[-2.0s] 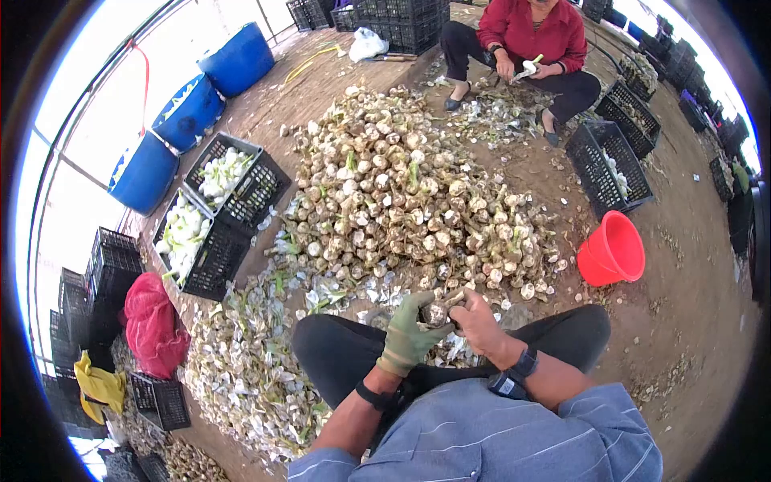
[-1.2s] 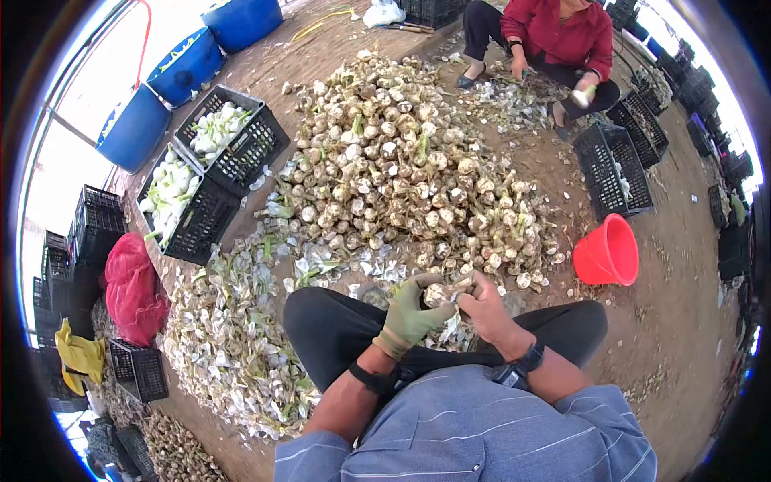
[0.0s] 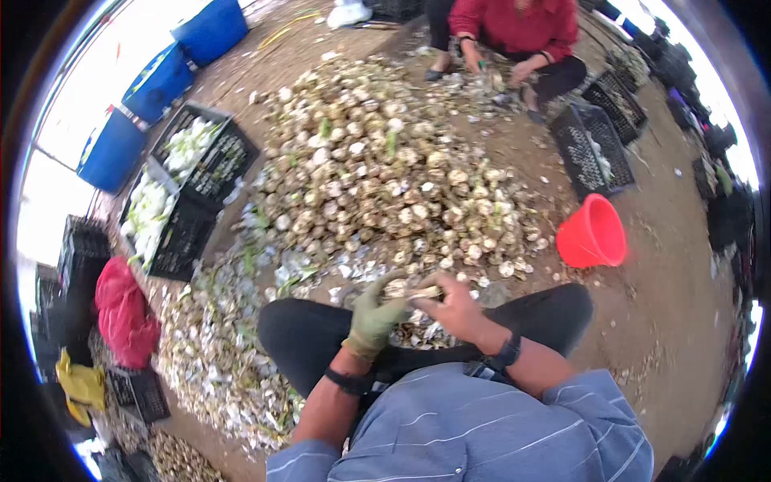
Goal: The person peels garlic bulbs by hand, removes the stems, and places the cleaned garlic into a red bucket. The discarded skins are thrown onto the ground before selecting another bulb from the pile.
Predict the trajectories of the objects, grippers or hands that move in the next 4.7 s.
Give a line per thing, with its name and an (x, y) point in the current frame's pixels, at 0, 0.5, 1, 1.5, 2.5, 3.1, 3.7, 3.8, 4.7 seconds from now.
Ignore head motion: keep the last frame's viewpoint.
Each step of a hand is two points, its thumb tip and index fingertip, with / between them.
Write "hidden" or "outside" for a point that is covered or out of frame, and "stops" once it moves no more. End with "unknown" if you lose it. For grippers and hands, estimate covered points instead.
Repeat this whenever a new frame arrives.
red plastic bucket: (592, 234) (592, 234) (592, 234) (592, 234) (580, 201) (558, 169) stops
garlic bulb with short stem: (396, 290) (412, 309) (450, 313) (484, 296) (430, 250) (434, 250) (443, 282) (434, 292) (408, 280)
left hand: (404, 300)/(406, 278) (407, 315)/(419, 306) (443, 326)/(450, 305) (489, 280)/(495, 268) (429, 251)/(427, 245) (435, 258)/(432, 237) (444, 294)/(444, 269) (438, 302)/(438, 281) (396, 300)/(397, 274)
right hand: (414, 302)/(418, 288) (435, 321)/(429, 311) (474, 320)/(471, 311) (584, 221)/(581, 208) (586, 222)/(583, 221) (562, 200)/(557, 207) (465, 291)/(463, 273) (454, 299)/(453, 284) (426, 293)/(429, 289)

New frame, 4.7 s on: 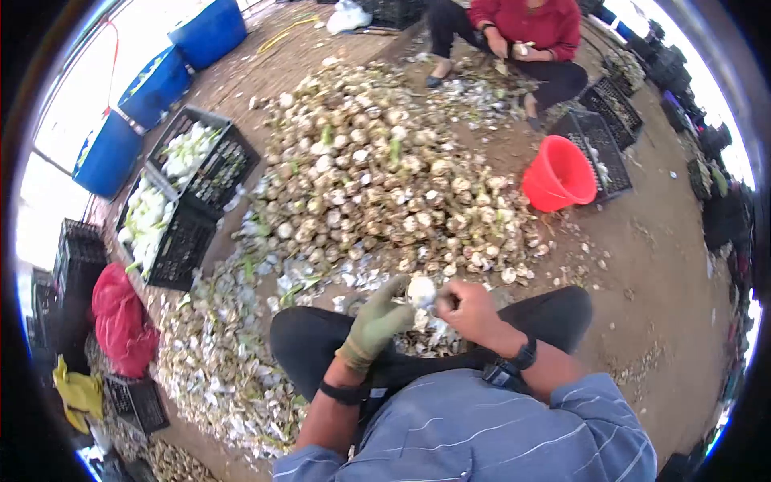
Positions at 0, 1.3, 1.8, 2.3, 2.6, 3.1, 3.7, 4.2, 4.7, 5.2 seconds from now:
garlic bulb with short stem: (422, 290) (323, 232) hidden hidden hidden hidden hidden hidden hidden hidden
garlic bulb with thin stem: hidden hidden hidden (410, 258) (404, 271) (419, 306) (418, 310) (412, 303) (412, 298) (415, 310)
left hand: (412, 312)/(410, 285) (325, 291)/(327, 282) (332, 283)/(335, 274) (367, 273)/(363, 262) (409, 276)/(398, 259) (427, 315)/(420, 287) (429, 320)/(425, 292) (421, 311)/(413, 283) (423, 304)/(418, 279) (408, 315)/(420, 290)
right hand: (440, 303)/(443, 299) (326, 235)/(321, 227) (436, 246)/(440, 255) (406, 260)/(406, 255) (415, 260)/(409, 257) (431, 298)/(426, 285) (434, 307)/(430, 292) (428, 300)/(423, 288) (425, 298)/(430, 289) (450, 277)/(451, 270)

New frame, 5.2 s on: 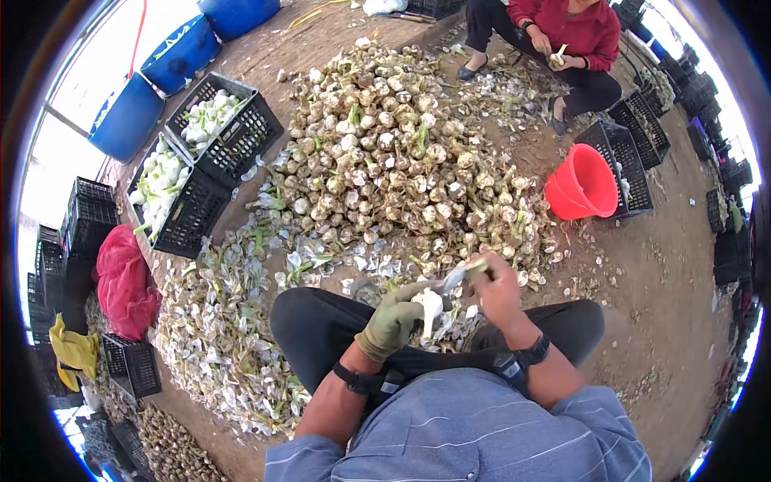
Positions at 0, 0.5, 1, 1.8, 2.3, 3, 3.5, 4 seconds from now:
garlic bulb with thin stem: (428, 302) (424, 298) (434, 273) (424, 294) (348, 201) hidden hidden hidden
garlic bulb with green stem: hidden hidden hidden hidden hidden (517, 231) (482, 242) (439, 288)
left hand: (422, 307)/(436, 283) (424, 293)/(432, 292) (422, 287)/(420, 266) (413, 284)/(417, 283) (361, 271)/(367, 271) (399, 257)/(405, 249) (450, 268)/(437, 249) (446, 303)/(433, 268)
right hand: (468, 272)/(469, 266) (439, 307)/(436, 290) (440, 292)/(446, 289) (434, 314)/(437, 277) (355, 202)/(347, 199) (518, 223)/(529, 223) (503, 233)/(499, 231) (455, 282)/(455, 273)

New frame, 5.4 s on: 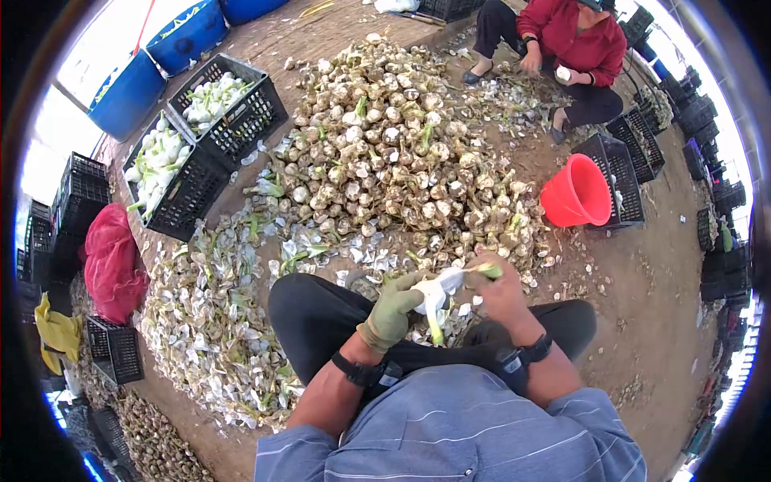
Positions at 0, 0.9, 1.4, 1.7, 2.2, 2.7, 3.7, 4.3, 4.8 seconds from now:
garlic bulb with green stem: (428, 295) (429, 299) (442, 279) (424, 297) (400, 278) (404, 279) hidden hidden hidden
garlic bulb with green stem: hidden hidden hidden hidden hidden hidden hidden (509, 228) (478, 235)
left hand: (424, 295)/(443, 281) (436, 300)/(438, 298) (434, 286)/(436, 265) (416, 285)/(432, 277) (383, 273)/(399, 257) (386, 263)/(405, 259) (351, 259)/(352, 249) (415, 245)/(418, 240) (450, 257)/(437, 239)
right hand: (468, 277)/(468, 270) (453, 308)/(451, 300) (457, 293)/(460, 289) (447, 300)/(440, 298) (476, 277)/(473, 280) (422, 293)/(423, 291) (309, 143)/(303, 136) (507, 224)/(514, 217) (490, 220)/(488, 222)

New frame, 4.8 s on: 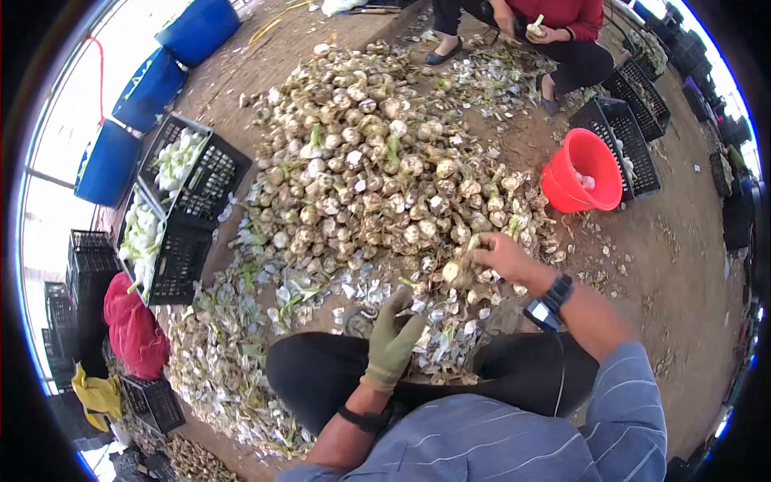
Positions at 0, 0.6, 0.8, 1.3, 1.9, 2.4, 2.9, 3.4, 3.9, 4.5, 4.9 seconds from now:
garlic bulb with green stem: (457, 272) (397, 365) (392, 365) (390, 362) (390, 374) (382, 368) (387, 367) (397, 345) (383, 380) (391, 366) (395, 363)
left hand: (418, 318)/(405, 293) (406, 375)/(388, 350) (403, 382)/(381, 350) (387, 376)/(397, 343) (384, 371)/(406, 353) (371, 377)/(392, 345) (391, 363)/(403, 348) (389, 362)/(390, 330) (365, 372)/(393, 343) (379, 369)/(383, 331) (364, 351)/(376, 335)
right hand: (469, 254)/(468, 254) (414, 354)/(406, 341) (414, 358)/(405, 343) (419, 366)/(418, 343) (416, 372)/(413, 363) (483, 298)/(481, 288) (407, 379)/(406, 361) (417, 358)/(423, 348) (434, 374)/(427, 374) (392, 386)/(392, 342) (406, 352)/(390, 358)

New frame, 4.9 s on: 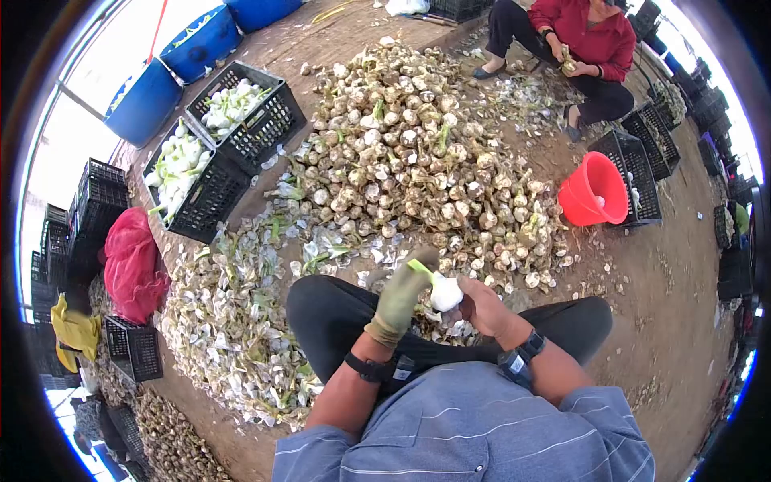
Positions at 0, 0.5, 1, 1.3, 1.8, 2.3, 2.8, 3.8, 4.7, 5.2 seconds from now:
garlic bulb with green stem: (446, 293) (449, 274) (193, 153) hidden hidden hidden hidden hidden hidden hidden
garlic bulb with thick green stem: hidden hidden hidden hidden (530, 233) (530, 233) (536, 232) (452, 272) (443, 273) (453, 285)
left hand: (428, 269)/(437, 258) (358, 257)/(375, 263) (343, 265)/(358, 265) (357, 262)/(374, 263) (409, 248)/(421, 256) (444, 241)/(452, 249) (451, 247)/(458, 256) (452, 290)/(455, 270) (455, 283)/(442, 247) (458, 298)/(458, 256)
right hand: (461, 278)/(439, 291) (439, 271)/(438, 269) (229, 173)/(249, 170) (381, 228)/(386, 236) (543, 247)/(542, 244) (531, 242)/(528, 231) (534, 245)/(529, 238) (458, 289)/(468, 264) (460, 279)/(464, 269) (464, 278)/(466, 262)

